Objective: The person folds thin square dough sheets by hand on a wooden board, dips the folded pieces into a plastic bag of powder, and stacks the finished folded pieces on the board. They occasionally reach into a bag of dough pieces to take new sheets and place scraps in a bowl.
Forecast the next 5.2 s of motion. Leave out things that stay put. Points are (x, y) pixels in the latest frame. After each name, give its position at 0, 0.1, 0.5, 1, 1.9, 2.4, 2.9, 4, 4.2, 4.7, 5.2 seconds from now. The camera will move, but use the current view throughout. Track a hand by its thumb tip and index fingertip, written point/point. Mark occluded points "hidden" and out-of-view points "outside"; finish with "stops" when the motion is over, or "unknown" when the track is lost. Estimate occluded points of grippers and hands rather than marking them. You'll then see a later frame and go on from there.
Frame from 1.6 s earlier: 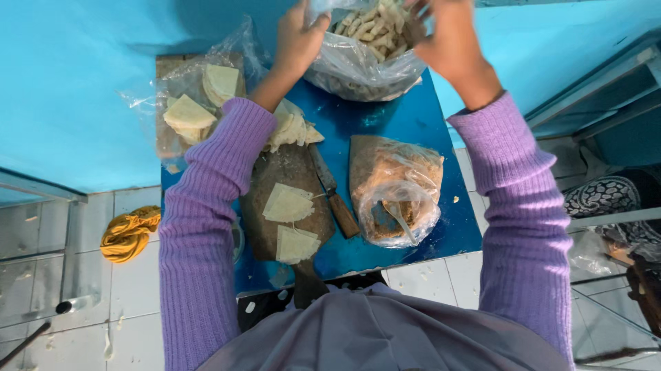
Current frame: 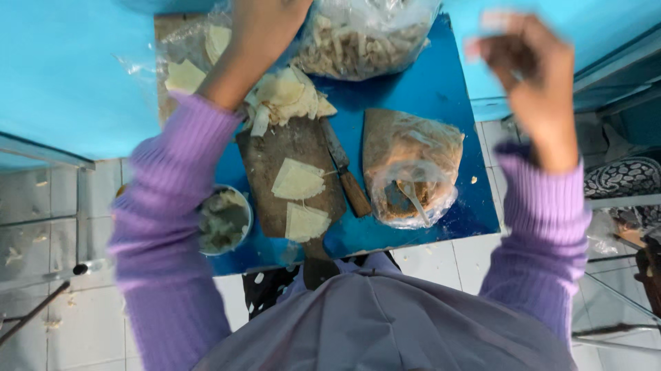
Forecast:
small plastic spoon: (413, 201) (413, 201) (413, 201) (415, 205) (421, 220) (340, 227) (315, 233) (414, 209) (399, 211) stops
right hand: (494, 51)/(488, 36) (480, 145)/(477, 122) (428, 219)/(436, 207) (422, 216)/(429, 201) (440, 225)/(451, 215) (360, 224)/(367, 218) (336, 232)/(340, 229) (430, 215)/(442, 203) (361, 223)/(369, 218) (318, 240)/(319, 223) (315, 245)/(327, 218)

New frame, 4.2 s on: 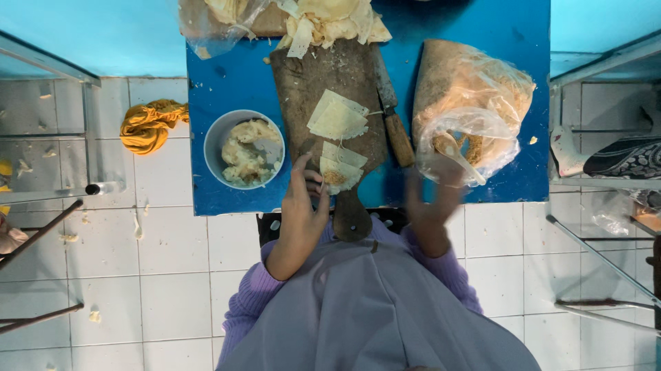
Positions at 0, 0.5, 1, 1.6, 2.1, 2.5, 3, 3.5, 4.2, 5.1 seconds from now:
thin dough wrapper sheet: (340, 170) (339, 169) (342, 170) (343, 172) (340, 170) (339, 172) (341, 165) (341, 162) (335, 154) (328, 145)
left hand: (324, 187)/(308, 154) (324, 186)/(308, 154) (332, 187)/(316, 154) (337, 185)/(335, 170) (336, 192)/(340, 177) (339, 198)/(338, 182) (335, 185)/(336, 174) (338, 186)/(337, 172) (329, 174)/(333, 165) (322, 153)/(320, 137)
right hand: (413, 164)/(428, 158) (359, 178)/(365, 159) (356, 183)/(375, 155) (355, 182)/(369, 164) (346, 195)/(353, 179) (355, 195)/(353, 178) (351, 179)/(352, 162) (352, 182)/(349, 165) (348, 167)/(339, 146) (343, 153)/(339, 131)

